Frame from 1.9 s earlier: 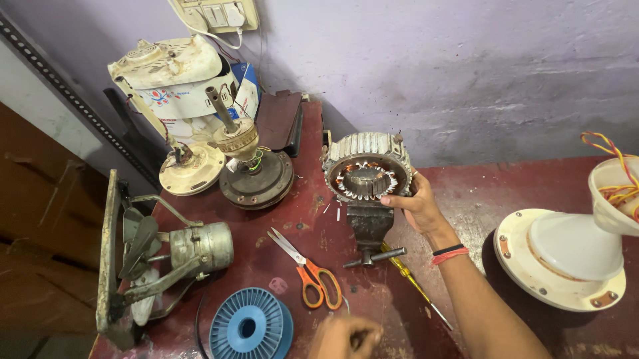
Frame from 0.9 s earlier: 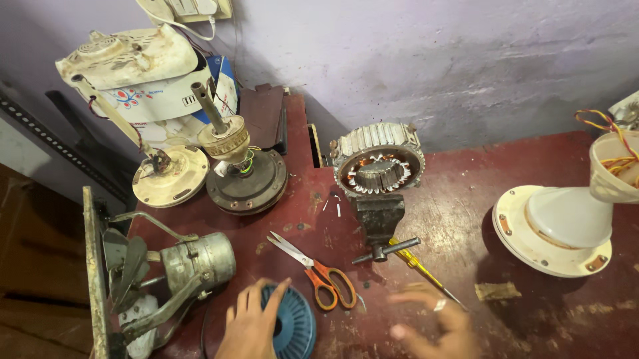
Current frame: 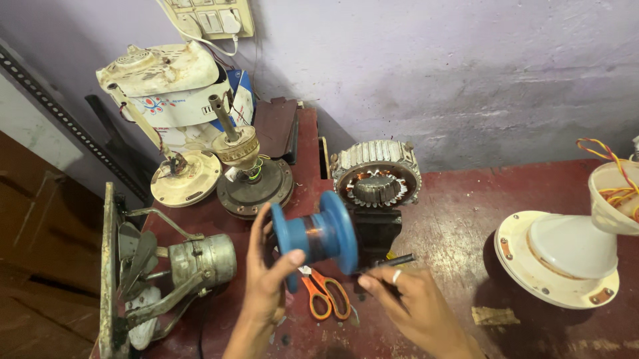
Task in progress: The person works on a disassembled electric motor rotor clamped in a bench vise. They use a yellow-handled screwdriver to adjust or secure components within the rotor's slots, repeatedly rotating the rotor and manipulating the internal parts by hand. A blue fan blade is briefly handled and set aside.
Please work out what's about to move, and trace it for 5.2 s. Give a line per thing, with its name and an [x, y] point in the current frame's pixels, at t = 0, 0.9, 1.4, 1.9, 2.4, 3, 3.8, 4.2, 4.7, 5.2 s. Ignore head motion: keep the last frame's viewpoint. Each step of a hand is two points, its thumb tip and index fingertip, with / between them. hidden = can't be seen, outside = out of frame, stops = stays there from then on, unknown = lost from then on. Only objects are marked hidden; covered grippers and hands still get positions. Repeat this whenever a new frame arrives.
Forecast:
blue plastic wire spool: [315, 237] [252, 329] [249, 324] [274, 320] stops
left hand: [296, 259]/[268, 209] outside/[227, 276] [273, 341]/[229, 275] [326, 248]/[292, 201] [373, 205]/[349, 164] [379, 208]/[363, 175] [378, 208]/[366, 179] [378, 207]/[364, 179] [319, 169]/[345, 170] [344, 146]/[367, 159]
right hand: [363, 284]/[362, 279] [484, 324]/[495, 326] [449, 356]/[434, 311] [406, 207]/[419, 148] [392, 204]/[392, 172] [392, 205]/[393, 175] [409, 220]/[410, 220] [412, 229]/[413, 231] [400, 218]/[401, 226] [395, 218]/[395, 230]

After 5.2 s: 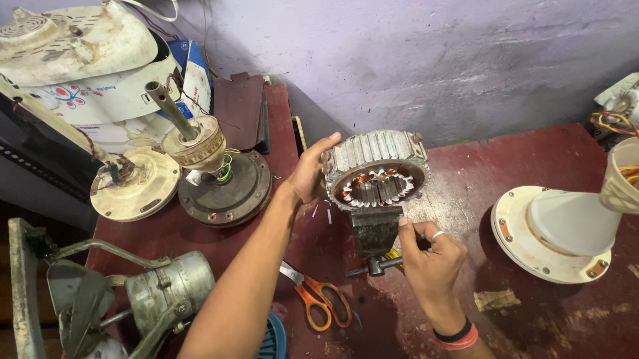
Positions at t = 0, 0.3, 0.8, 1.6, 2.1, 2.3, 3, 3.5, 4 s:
left hand: [335, 136]/[360, 148] [338, 137]/[362, 145] [340, 141]/[359, 145] [340, 144]/[357, 149] [341, 144]/[359, 150] [337, 144]/[357, 147] [336, 145]/[356, 148] [327, 150]/[346, 149] [326, 151]/[343, 148]
right hand: [405, 220]/[405, 232] [403, 218]/[403, 229] [404, 219]/[405, 232] [395, 217]/[394, 228] [411, 223]/[411, 233] [419, 224]/[417, 234] [399, 199]/[424, 141] [399, 201]/[402, 152] [398, 201]/[402, 156]

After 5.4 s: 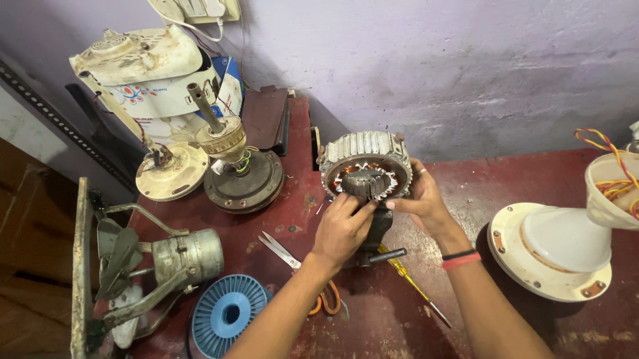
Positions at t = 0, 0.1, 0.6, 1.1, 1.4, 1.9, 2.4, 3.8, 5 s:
left hand: [371, 214]/[375, 201] [373, 214]/[376, 202] [389, 229]/[394, 203] [391, 231]/[395, 202] [394, 230]/[395, 205] [359, 230]/[362, 207] [366, 237]/[375, 204] [373, 207]/[369, 184] [377, 211]/[369, 173]
right hand: [388, 203]/[397, 160] [391, 209]/[405, 166] [408, 245]/[412, 239] [412, 269]/[417, 261] [411, 263]/[414, 257] [401, 196]/[402, 193] [384, 193]/[386, 188] [385, 197]/[388, 198] [385, 197]/[390, 200]

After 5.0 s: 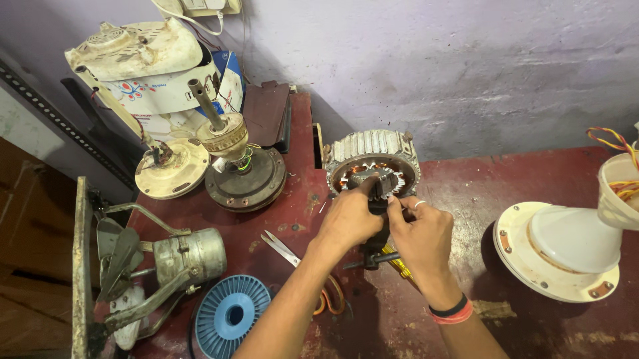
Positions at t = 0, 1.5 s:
right hand: [392, 197]/[396, 200] [405, 207]/[406, 212]

